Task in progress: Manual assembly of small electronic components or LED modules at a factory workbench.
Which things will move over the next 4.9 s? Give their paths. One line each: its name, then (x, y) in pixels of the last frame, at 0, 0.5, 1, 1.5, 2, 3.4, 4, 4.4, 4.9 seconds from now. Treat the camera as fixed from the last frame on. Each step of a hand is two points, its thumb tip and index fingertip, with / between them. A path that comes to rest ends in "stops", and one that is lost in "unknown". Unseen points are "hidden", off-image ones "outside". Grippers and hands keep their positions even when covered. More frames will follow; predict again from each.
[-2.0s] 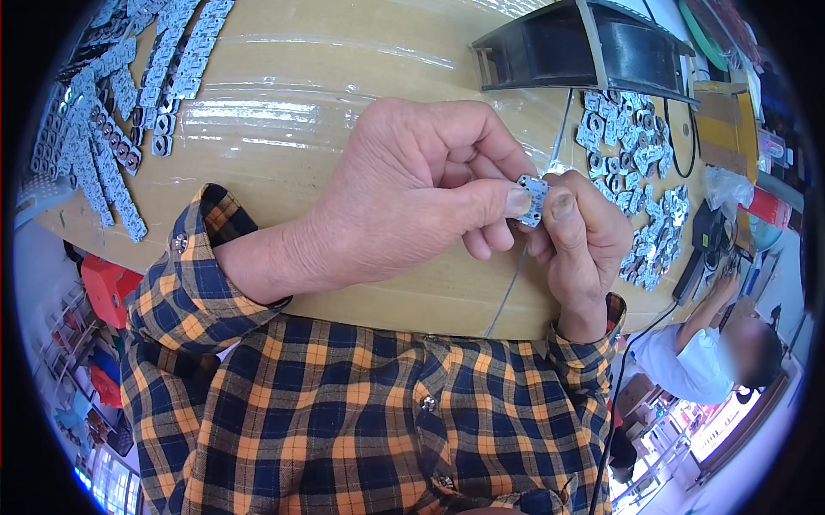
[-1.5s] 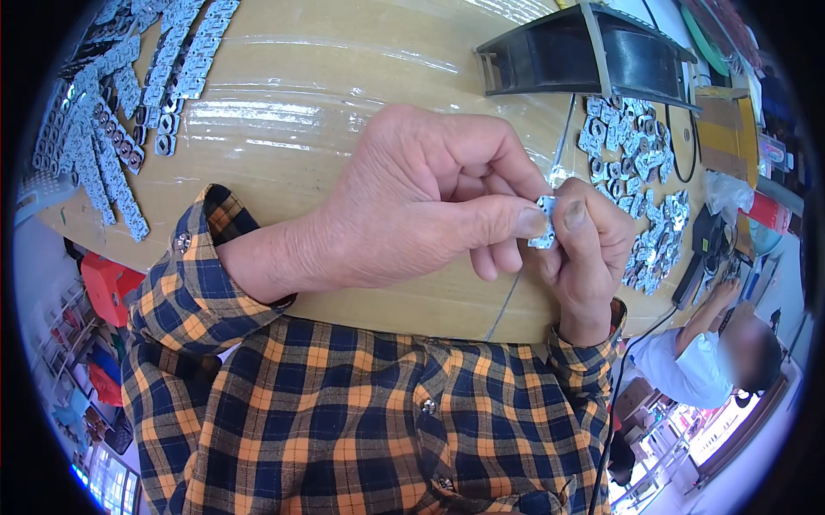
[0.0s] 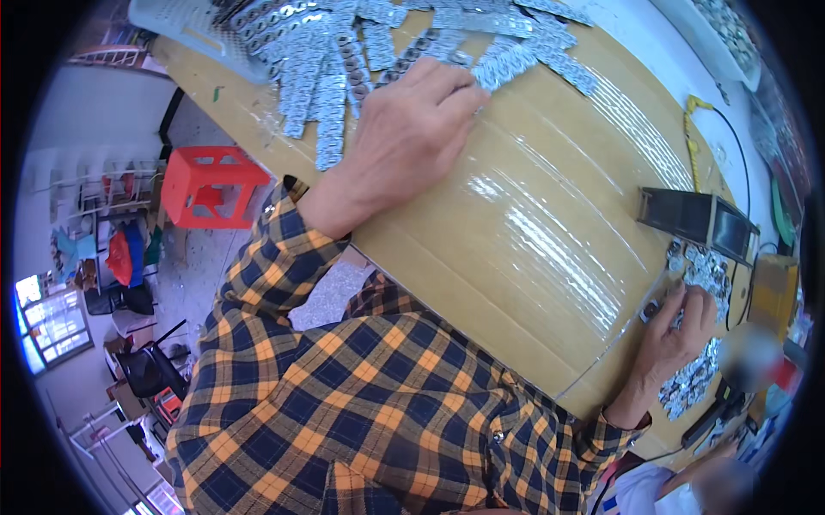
strip of silver-blue circuit modules: (500, 67) (552, 182) (613, 304) (618, 299) (621, 307) (640, 300) (644, 290) (641, 302) (616, 291)
module strip with round metal discs: (442, 49) (502, 136) stops
left hand: (465, 114)/(477, 93) (514, 201)/(544, 176) (603, 306)/(623, 295) (622, 316)/(630, 302) (624, 324)/(623, 311) (615, 282)/(650, 286) (620, 276)/(651, 278) (616, 286)/(645, 290) (623, 307)/(634, 296)
right hand: (681, 287)/(685, 290) (686, 292)/(680, 296) (649, 315)/(632, 327) (649, 319)/(633, 331) (657, 311)/(629, 330) (662, 305)/(643, 322) (665, 302)/(640, 321) (670, 299)/(643, 316) (641, 316)/(626, 329)

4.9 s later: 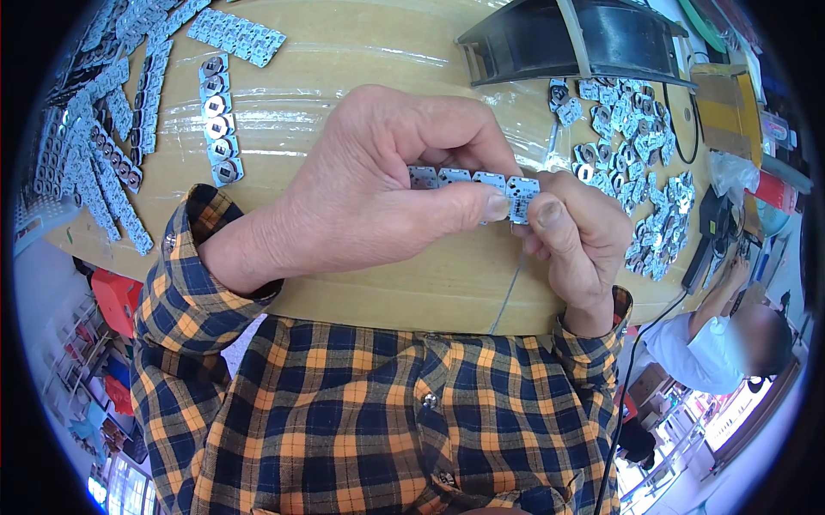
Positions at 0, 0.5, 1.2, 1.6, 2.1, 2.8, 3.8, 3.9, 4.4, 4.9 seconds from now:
strip of silver-blue circuit modules: (474, 185) (474, 186) (478, 187) (514, 189) (526, 193) (477, 186) (516, 182) (513, 179) (488, 177) (493, 184)
left hand: (492, 203)/(503, 181) (489, 200)/(496, 183) (511, 197)/(519, 170) (479, 182)/(519, 170) unknown
right hand: (530, 200)/(526, 222) (543, 192)/(528, 218) (577, 172)/(548, 220) (552, 172)/(533, 217) (557, 166)/(540, 211) (526, 190)/(520, 211) (562, 167)/(540, 211) (560, 166)/(539, 209) (564, 158)/(555, 198) (539, 186)/(525, 206)

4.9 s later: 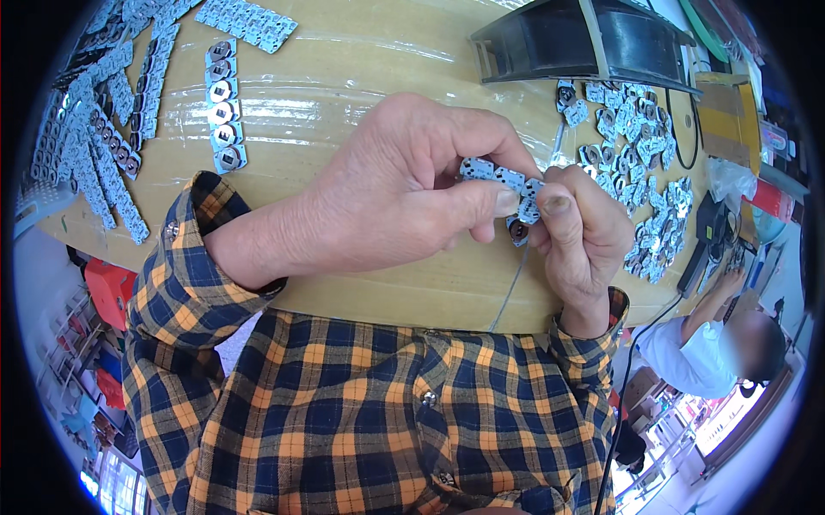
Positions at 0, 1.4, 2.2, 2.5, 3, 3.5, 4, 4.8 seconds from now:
strip of silver-blue circuit modules: (500, 180) (526, 176) (522, 173) (514, 175) (506, 167) (490, 169) (493, 171) (492, 175)
left hand: (511, 198)/(529, 178) (502, 181)/(524, 158) (497, 182)/(515, 161) (496, 178)/(511, 159) (493, 175)/(513, 157) (479, 177)/(517, 150) (487, 182)/(514, 153) (507, 194)/(523, 174)
right hand: (545, 185)/(529, 204) (576, 169)/(556, 220) (580, 163)/(560, 218) (544, 180)/(543, 196) (525, 189)/(546, 203) (534, 191)/(543, 200) (522, 190)/(545, 206) (563, 179)/(543, 206)

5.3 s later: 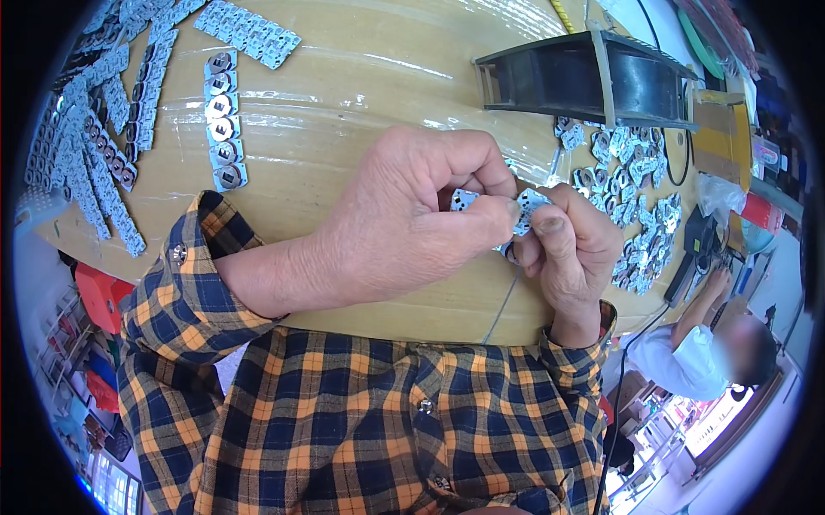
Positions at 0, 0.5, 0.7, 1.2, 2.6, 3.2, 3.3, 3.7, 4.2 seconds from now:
strip of silver-blue circuit modules: (469, 201) (463, 202) (465, 199) (494, 209) (489, 216) (520, 236) (519, 207) stops
small silver-blue circuit module: (528, 210) (525, 211) (526, 205) (542, 214) (609, 273) hidden hidden hidden hidden
small silver-blue circuit module: hidden hidden hidden hidden hidden (542, 234) (539, 214) (534, 211) (529, 220)
left hand: (507, 212)/(497, 214) (503, 212)/(493, 210) (506, 207)/(495, 206) (512, 232)/(520, 220) (480, 219)/(494, 196) (511, 245)/(514, 237) (507, 226)/(516, 215) (494, 204)/(519, 188) (495, 209)/(516, 196)
right hand: (539, 208)/(522, 229) (565, 192)/(532, 223) (559, 198)/(528, 225) (567, 202)/(545, 231) (514, 238)/(526, 246) (559, 211)/(536, 257) (558, 197)/(532, 242) (554, 195)/(527, 232) (552, 204)/(526, 237)

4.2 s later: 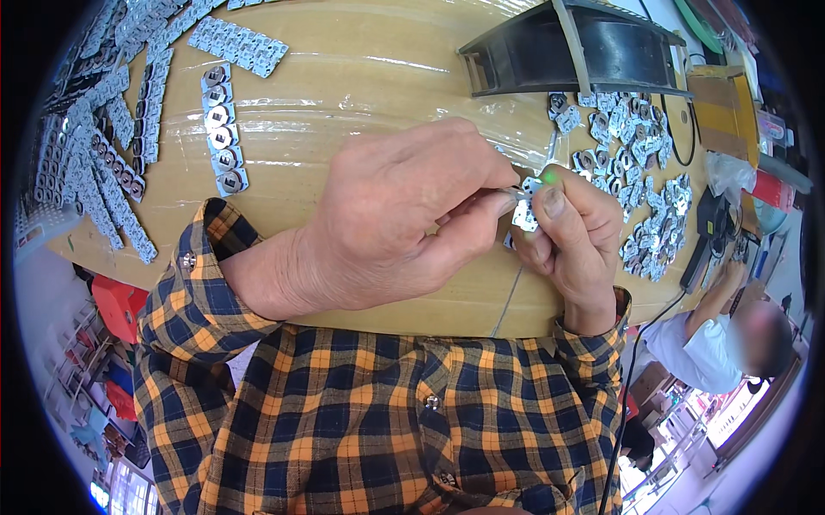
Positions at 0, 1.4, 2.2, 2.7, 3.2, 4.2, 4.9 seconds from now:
strip of silver-blue circuit modules: (511, 192) (531, 182) (513, 204) (530, 215) (526, 210) (524, 204) hidden
strip of silver-blue circuit modules: (239, 46) (239, 46) (239, 46) (239, 46) (239, 46) (239, 46) (310, 39)
left hand: (487, 196)/(507, 180) (506, 184)/(504, 177) (504, 205)/(506, 201) (507, 225)/(516, 210) (502, 213)/(512, 194) (497, 222)/(495, 207) (282, 41)/(294, 20)
right hand: (549, 188)/(526, 225) (549, 181)/(550, 215) (535, 198)/(525, 222) (541, 199)/(521, 230) (547, 189)/(521, 231) (578, 167)/(558, 207) (546, 285)/(541, 299)

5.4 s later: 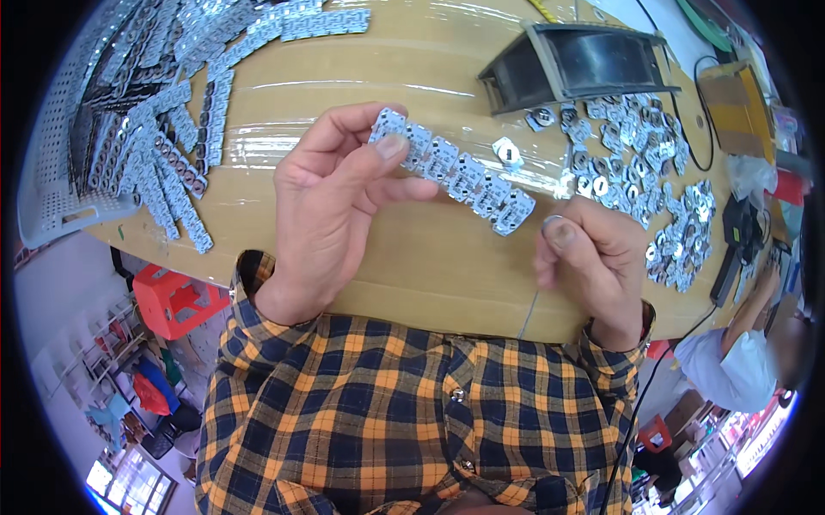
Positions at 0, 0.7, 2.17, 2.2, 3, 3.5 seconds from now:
strip of silver-blue circuit modules: (452, 171) (483, 168) (523, 210) (524, 209) (532, 203) (535, 189)
left hand: (388, 139)/(396, 106) (432, 135)/(443, 115) (498, 211)/(520, 198) (497, 208)/(520, 195) (498, 203)/(523, 189) (500, 188)/(517, 172)
right hand: (553, 218)/(548, 252) (551, 197)/(540, 226) (561, 201)/(546, 235) (562, 200)/(547, 234) (561, 192)/(552, 228) (566, 188)/(553, 209)

